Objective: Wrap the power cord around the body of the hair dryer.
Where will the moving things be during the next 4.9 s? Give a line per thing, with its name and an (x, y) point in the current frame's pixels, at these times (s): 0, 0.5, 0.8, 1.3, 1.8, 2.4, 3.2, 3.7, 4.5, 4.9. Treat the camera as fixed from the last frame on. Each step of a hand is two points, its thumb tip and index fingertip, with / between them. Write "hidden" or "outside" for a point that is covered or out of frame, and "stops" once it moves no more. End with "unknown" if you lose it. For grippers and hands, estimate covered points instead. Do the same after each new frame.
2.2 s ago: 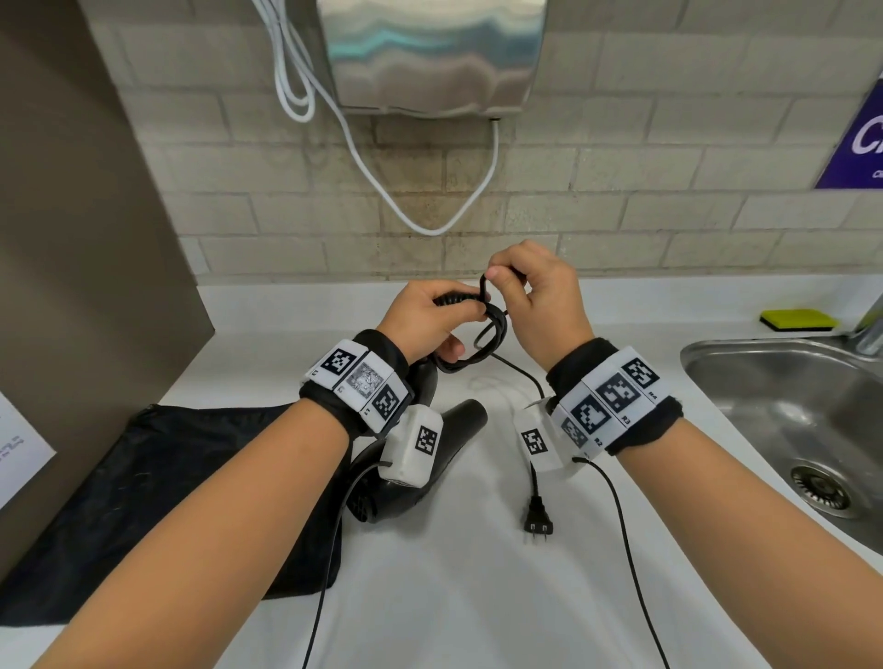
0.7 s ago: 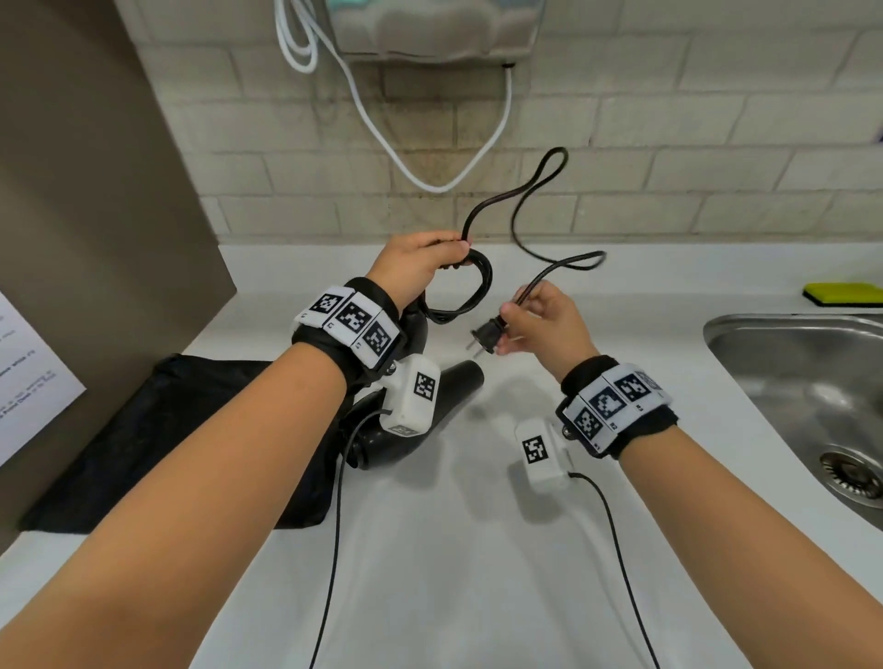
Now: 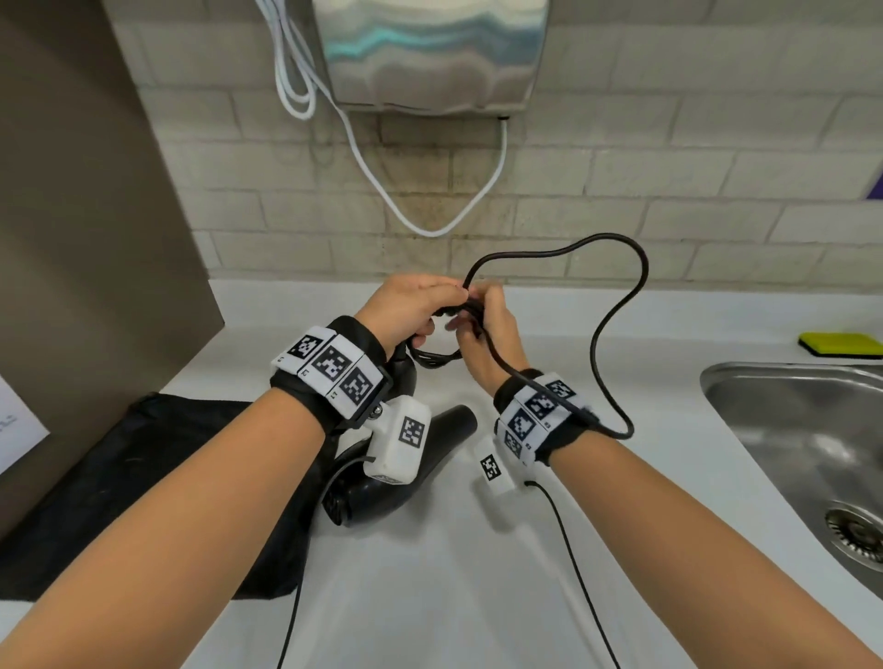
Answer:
black power cord: (466, 317) (461, 317) (458, 319) (456, 319) (454, 314) (449, 310) (449, 311) (466, 323) (463, 335) (460, 334)
left hand: (464, 293)/(476, 291) (444, 274)/(452, 276) (443, 275)/(448, 266) (442, 271)/(452, 270) (425, 265)/(438, 261) (429, 264)/(438, 262) (445, 267)/(452, 260) (459, 273)/(473, 274) (477, 278)/(483, 282) (465, 287)/(472, 290)
right hand: (469, 323)/(467, 300) (514, 370)/(514, 374) (496, 373)/(488, 356) (450, 354)/(443, 356) (559, 351)/(555, 344) (452, 332)/(472, 318) (451, 331)/(459, 280) (484, 275)/(470, 270) (463, 316)/(486, 302) (476, 321)/(478, 333)

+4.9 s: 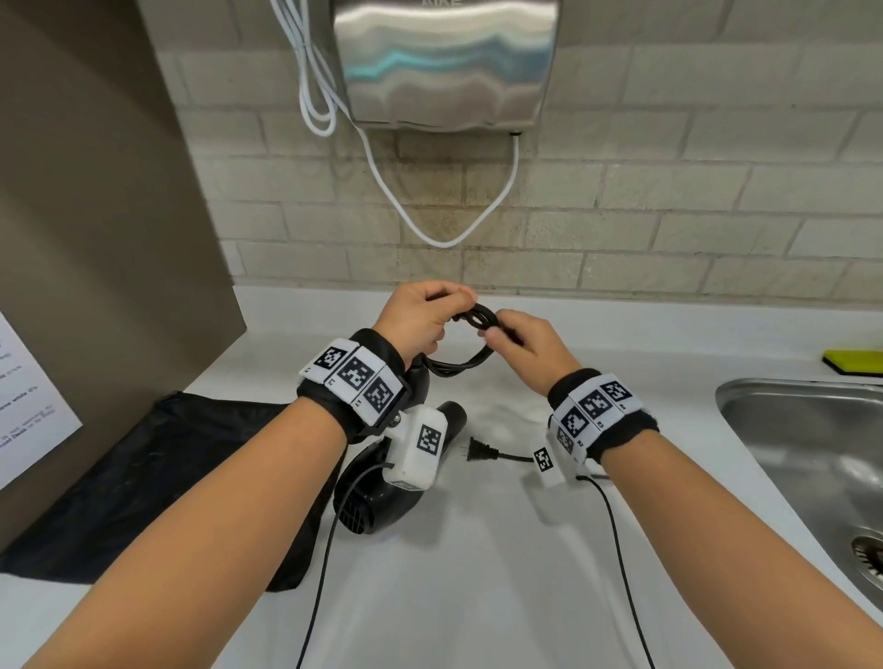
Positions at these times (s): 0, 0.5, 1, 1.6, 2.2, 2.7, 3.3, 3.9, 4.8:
black power cord: (465, 341) (476, 339) (463, 317) (482, 334) (479, 335) (474, 322) (475, 326) (466, 328) (477, 326)
left hand: (471, 295)/(477, 299) (486, 315)/(493, 311) (453, 294)/(453, 285) (465, 302)/(470, 288) (470, 301)/(473, 289) (463, 294)/(464, 288) (470, 294)/(471, 287) (446, 284)/(450, 273) (462, 285)/(475, 283)
right hand: (481, 328)/(484, 341) (511, 274)/(501, 285) (542, 319)/(525, 322) (537, 411)/(513, 416) (489, 466)/(475, 437) (514, 348)/(512, 351) (461, 343)/(466, 342) (486, 391)/(479, 402) (444, 384)/(434, 337)

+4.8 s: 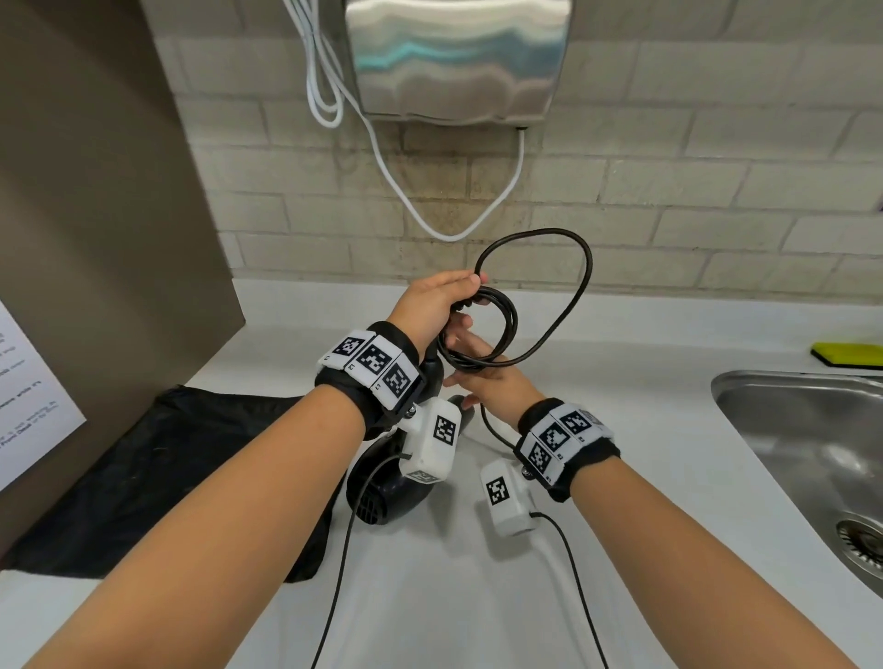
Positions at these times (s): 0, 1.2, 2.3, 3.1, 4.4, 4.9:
black power cord: (490, 320) (496, 321) (482, 339) (473, 331) (455, 332) (456, 330)
left hand: (476, 279)/(488, 277) (484, 284)/(492, 273) (496, 288)/(503, 286) (491, 291)/(495, 289) (469, 298)/(476, 290) (452, 287)/(460, 278)
right hand: (455, 377)/(446, 331) (561, 270)/(542, 267) (493, 327)/(504, 336) (480, 322)/(482, 317) (499, 286)/(484, 280) (516, 357)/(527, 315)

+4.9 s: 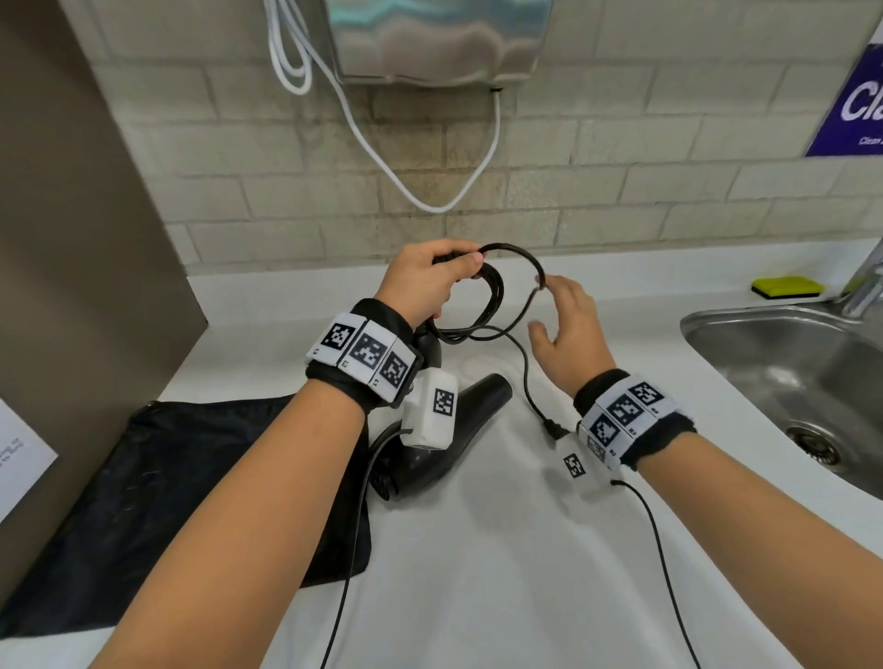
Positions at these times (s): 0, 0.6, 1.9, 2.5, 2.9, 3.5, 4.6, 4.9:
black power cord: (483, 299) (503, 299) (507, 289) (486, 278) (473, 278) (487, 283) (482, 295) (482, 298)
left hand: (474, 255)/(483, 246) (510, 261)/(518, 246) (496, 239)/(496, 246) (465, 235)/(470, 237) (440, 225)/(451, 237) (484, 234)/(488, 238) (480, 233)/(489, 237) (503, 242)/(502, 244)
right hand: (534, 320)/(538, 278) (546, 401)/(549, 401) (492, 307)/(492, 306) (561, 412)/(559, 400) (557, 402)/(560, 405) (483, 293)/(485, 287) (500, 256)/(515, 270) (486, 284)/(518, 284)

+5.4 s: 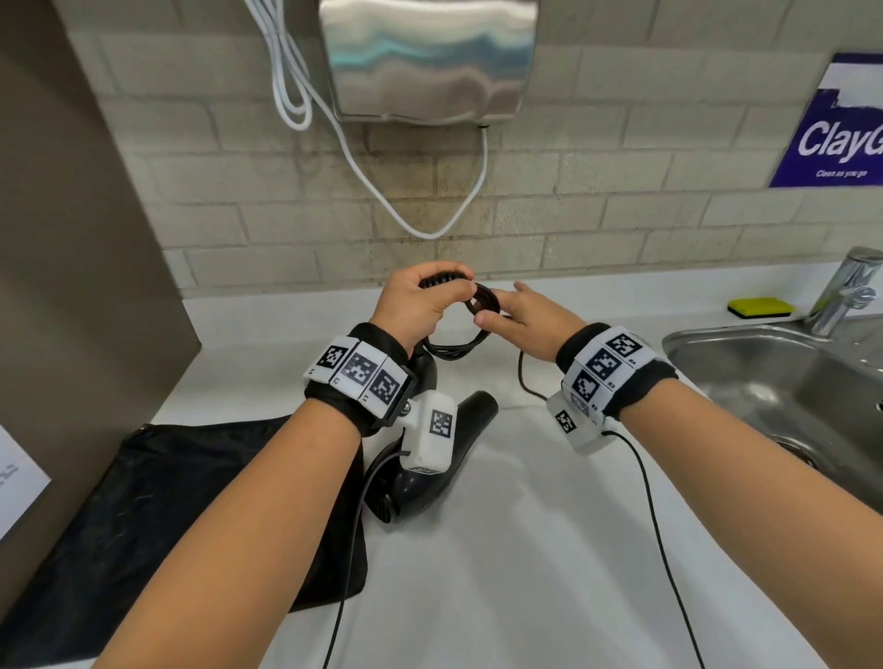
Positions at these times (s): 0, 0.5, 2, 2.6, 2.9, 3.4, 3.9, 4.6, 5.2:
black power cord: (464, 320) (462, 318) (494, 319) (511, 318) (509, 321) (485, 307) (470, 303) (468, 311) (472, 319)
left hand: (469, 286)/(473, 277) (473, 284)/(468, 273) (504, 292)/(508, 282) (506, 275)/(505, 273) (509, 275)/(512, 277) (464, 257)/(466, 257) (451, 254)/(448, 255) (466, 265)/(472, 255) (470, 265)/(480, 262)
right hand: (473, 312)/(469, 315) (509, 246)/(500, 265) (578, 413)/(583, 414) (512, 318)/(517, 310) (508, 317)/(518, 285) (533, 375)/(527, 386) (529, 329)/(513, 285) (474, 314)/(476, 249) (486, 302)/(491, 312)

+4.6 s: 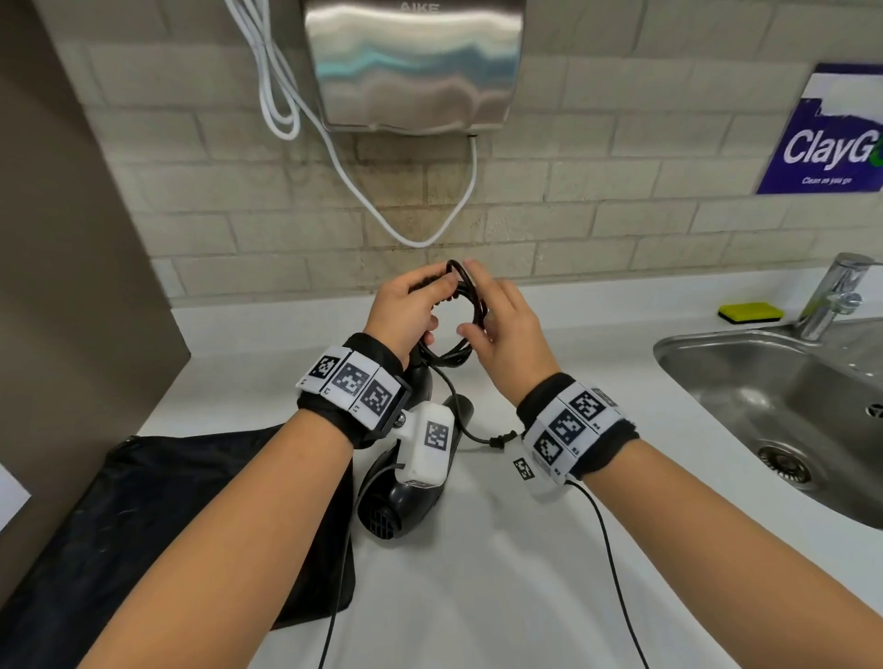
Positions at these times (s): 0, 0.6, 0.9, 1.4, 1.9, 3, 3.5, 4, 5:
black hair dryer: (408, 475) (411, 474) (410, 476) (405, 472) (399, 471) (420, 478) (425, 468) stops
black power cord: (455, 320) (459, 329) (466, 329) (452, 332) (449, 331) (481, 316) (472, 299) (489, 298) (471, 301)
left hand: (452, 274)/(459, 265) (457, 275)/(466, 271) (473, 283)/(475, 279) (451, 273)/(451, 276) (457, 294)/(458, 287) (477, 289)/(487, 272) (464, 272)/(467, 263) (483, 276)/(490, 269) (471, 263)/(469, 246)
right hand: (462, 324)/(463, 259) (473, 311)/(478, 321) (472, 313)/(490, 286) (470, 314)/(457, 323) (470, 293)/(467, 299) (535, 420)/(543, 390) (528, 352)/(520, 361) (478, 306)/(492, 298) (535, 413)/(538, 419)

